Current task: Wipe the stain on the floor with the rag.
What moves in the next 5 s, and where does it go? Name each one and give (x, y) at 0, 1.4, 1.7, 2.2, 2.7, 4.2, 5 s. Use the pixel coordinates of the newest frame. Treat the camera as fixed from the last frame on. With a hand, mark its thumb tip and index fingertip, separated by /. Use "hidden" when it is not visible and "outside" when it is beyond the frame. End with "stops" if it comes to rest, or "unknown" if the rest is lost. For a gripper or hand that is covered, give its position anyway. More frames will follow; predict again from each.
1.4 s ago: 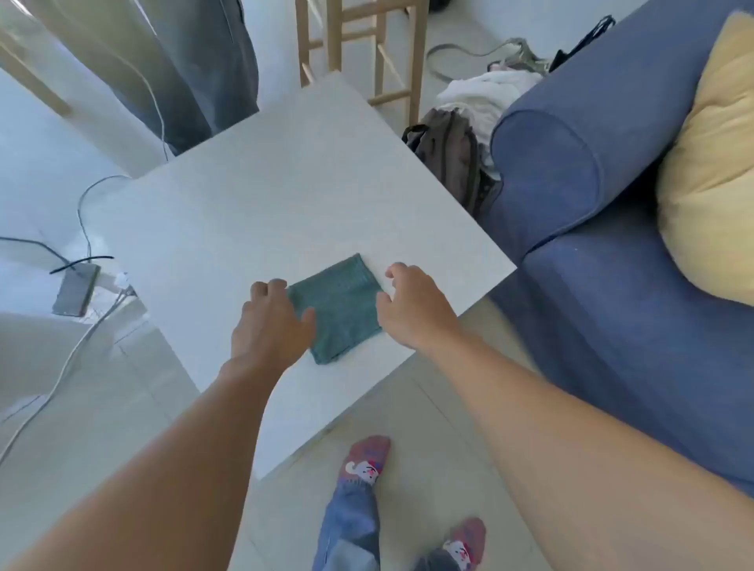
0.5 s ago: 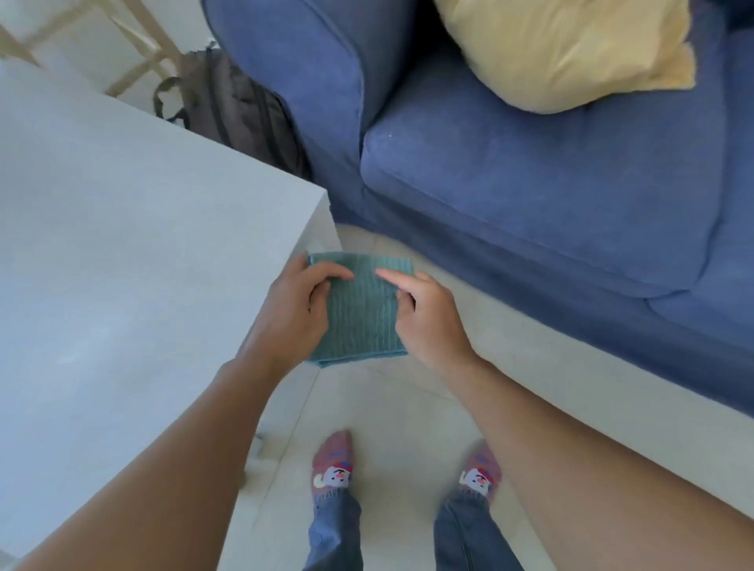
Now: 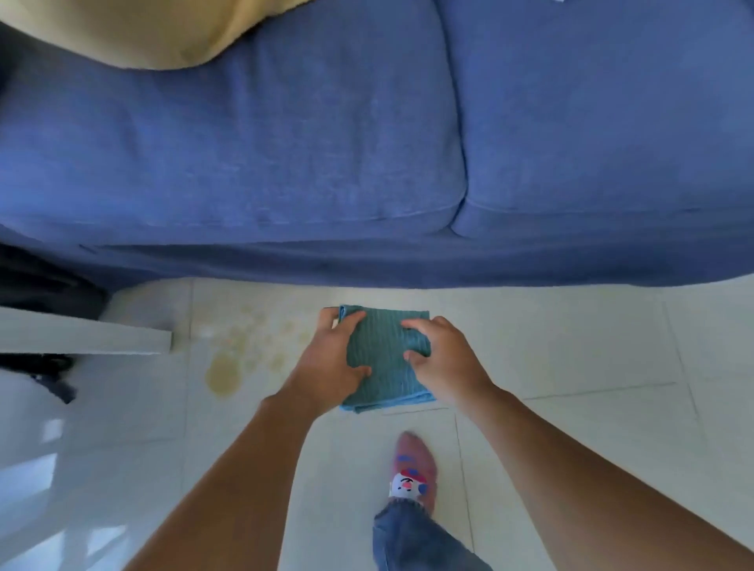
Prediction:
folded teal rag: (385, 358) (427, 328) (421, 303) (434, 339) (426, 393) (408, 405) (405, 388)
left hand: (368, 370)/(362, 311) (389, 310)/(393, 286) (386, 313)/(390, 287) (387, 371)/(383, 319) (365, 367)/(370, 331) (337, 410)/(351, 347) (335, 411)/(348, 348)
right hand: (407, 348)/(401, 320) (414, 329)/(428, 302) (409, 302)/(419, 275) (421, 341)/(434, 313) (410, 395)/(426, 365) (387, 409)/(405, 376) (380, 390)/(410, 362)

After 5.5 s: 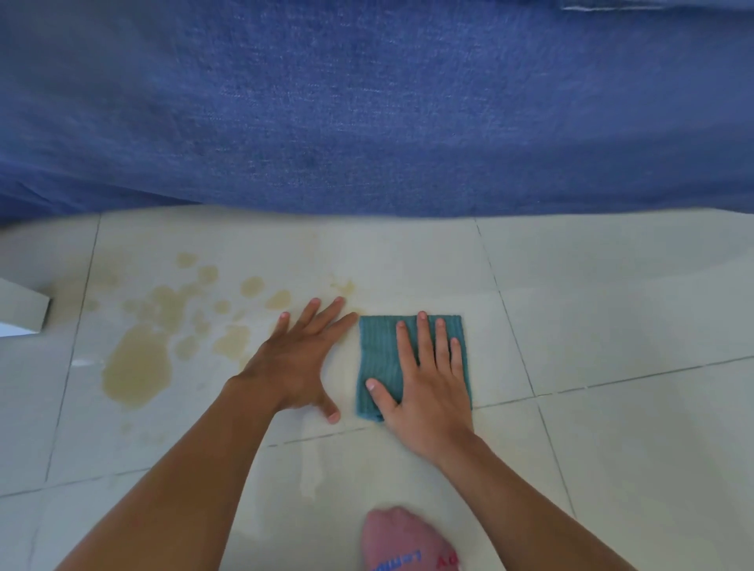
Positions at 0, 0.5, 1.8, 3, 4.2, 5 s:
folded teal rag: (413, 366) (406, 399) (418, 345) (404, 336) (382, 352) (355, 329)
left hand: (337, 419)/(352, 307) (337, 420)/(350, 308) (307, 391)/(315, 282) (302, 392)/(312, 281) (274, 410)/(261, 300) (253, 420)/(243, 306)
right hand: (372, 379)/(407, 321) (362, 411)/(399, 351) (378, 357)/(404, 304) (365, 348)/(387, 292) (341, 371)/(361, 312) (319, 348)/(332, 291)

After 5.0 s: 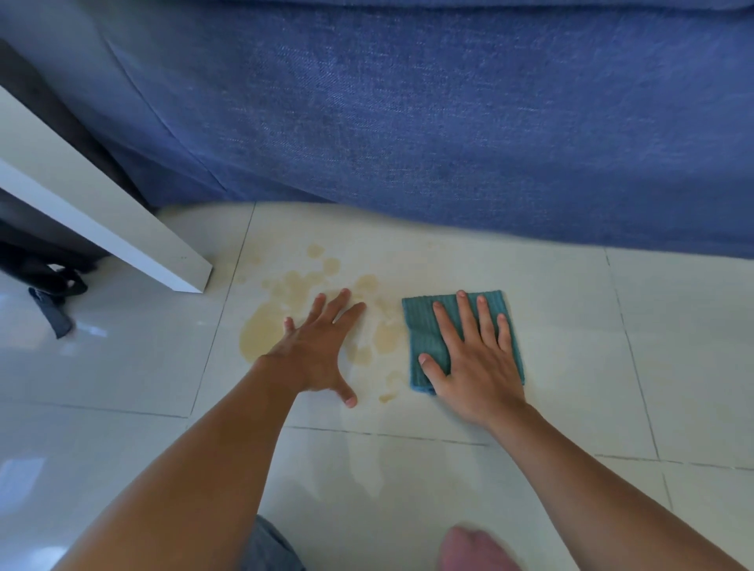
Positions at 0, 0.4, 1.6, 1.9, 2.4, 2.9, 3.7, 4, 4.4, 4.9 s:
folded teal rag: (461, 341) (441, 442) (500, 361) (474, 382) (486, 342) (416, 317) (412, 311) (378, 311) (437, 279) (384, 322)
left hand: (354, 406)/(359, 300) (353, 407)/(359, 300) (353, 407)/(359, 302) (352, 406)/(358, 300) (352, 405)/(352, 299) (274, 397)/(241, 306) (231, 372)/(214, 336) stops
right hand: (424, 353)/(441, 301) (395, 472)/(416, 395) (458, 367)/(486, 318) (429, 390)/(465, 339) (446, 347)/(476, 299) (374, 328)/(401, 279) (379, 327)/(392, 274) (346, 332)/(356, 279) (400, 289)/(424, 247) (355, 346)/(361, 290)

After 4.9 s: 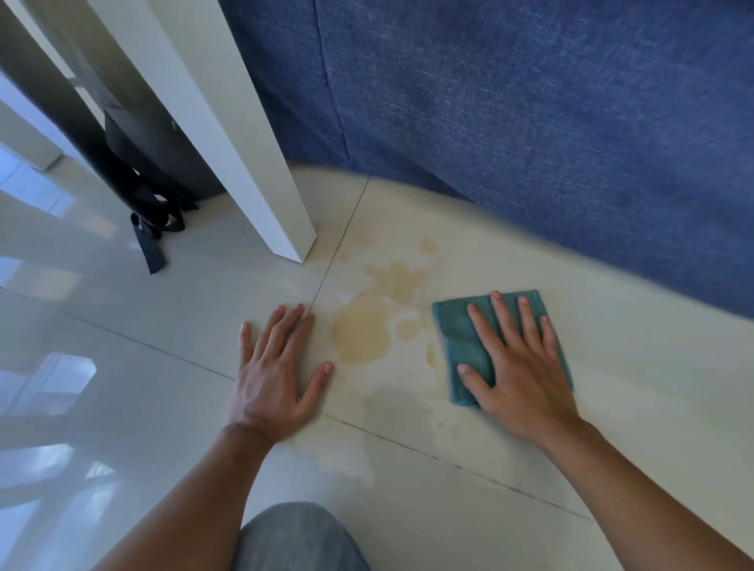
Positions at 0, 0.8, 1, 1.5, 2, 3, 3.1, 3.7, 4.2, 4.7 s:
folded teal rag: (500, 348) (466, 289) (447, 275) (434, 256) (383, 242) (474, 372) (473, 393) (392, 429) (346, 438) (421, 448)
left hand: (327, 360)/(310, 315) (329, 357)/(309, 315) (329, 357)/(308, 314) (327, 358)/(310, 313) (324, 355)/(309, 312) (280, 379)/(280, 339) (278, 378)/(279, 339) (270, 376)/(278, 338) (266, 374)/(277, 340) (276, 377)/(281, 341)
right hand: (462, 366)/(477, 305) (434, 307)/(439, 253) (416, 293)/(419, 237) (403, 270)/(405, 218) (358, 260)/(347, 216) (434, 385)/(456, 328) (428, 410)/(456, 348) (350, 472)/(350, 399) (312, 494)/(285, 429) (385, 498)/(366, 426)

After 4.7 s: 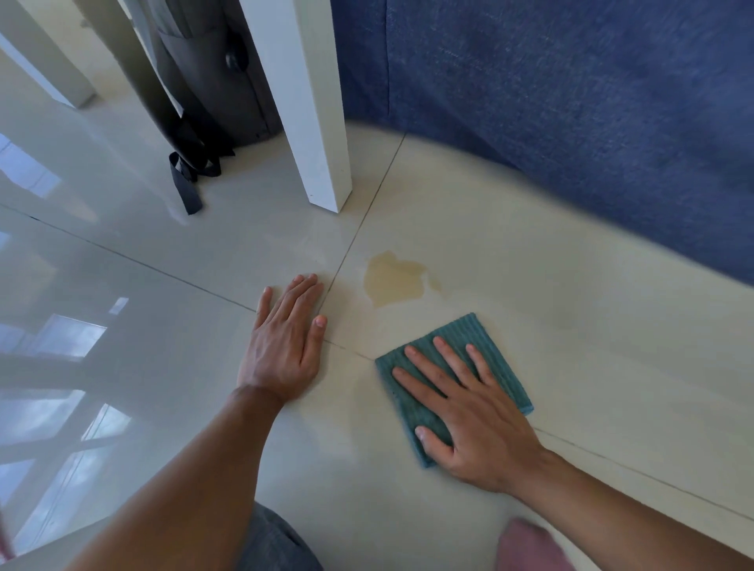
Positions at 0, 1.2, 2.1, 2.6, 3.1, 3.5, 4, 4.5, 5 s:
folded teal rag: (452, 386) (458, 255) (439, 288) (422, 276) (417, 269) (409, 268) (386, 254) (396, 279) (386, 281)
left hand: (318, 314)/(318, 285) (343, 326)/(318, 281) (344, 324)/(319, 282) (353, 332)/(317, 282) (356, 334)/(317, 280) (358, 336)/(315, 278) (357, 335)/(310, 275) (338, 321)/(309, 276) (307, 320)/(279, 279)
right hand: (416, 430)/(400, 365) (424, 277)/(420, 224) (399, 314)/(403, 252) (380, 304)/(391, 242) (373, 304)/(377, 239) (363, 300)/(370, 236) (338, 281)/(351, 222) (350, 308)/(360, 245) (345, 317)/(347, 254)

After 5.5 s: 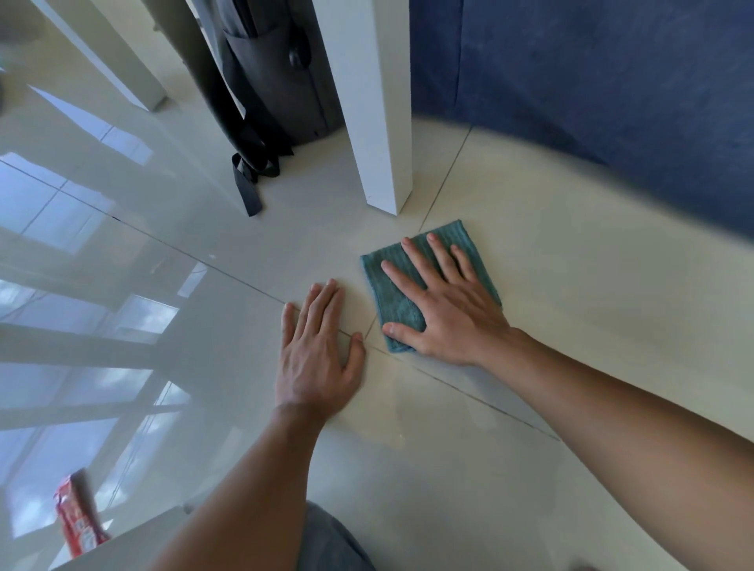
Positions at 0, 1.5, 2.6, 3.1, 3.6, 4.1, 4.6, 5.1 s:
folded teal rag: (429, 285) (433, 285) (459, 291) (419, 281) (450, 375) (573, 368) (661, 348) (658, 349)
left hand: (355, 335)/(337, 287) (358, 329)/(348, 292) (364, 331)/(350, 292) (354, 327)/(348, 292) (360, 328)/(351, 294) (397, 339)/(382, 298) (405, 335)/(386, 297) (515, 325)/(495, 292)
right hand: (386, 324)/(389, 256) (391, 327)/(393, 258) (414, 328)/(417, 262) (386, 308)/(377, 256) (415, 413)/(406, 347) (529, 391)/(530, 328) (626, 346)/(622, 298) (666, 333)/(665, 297)

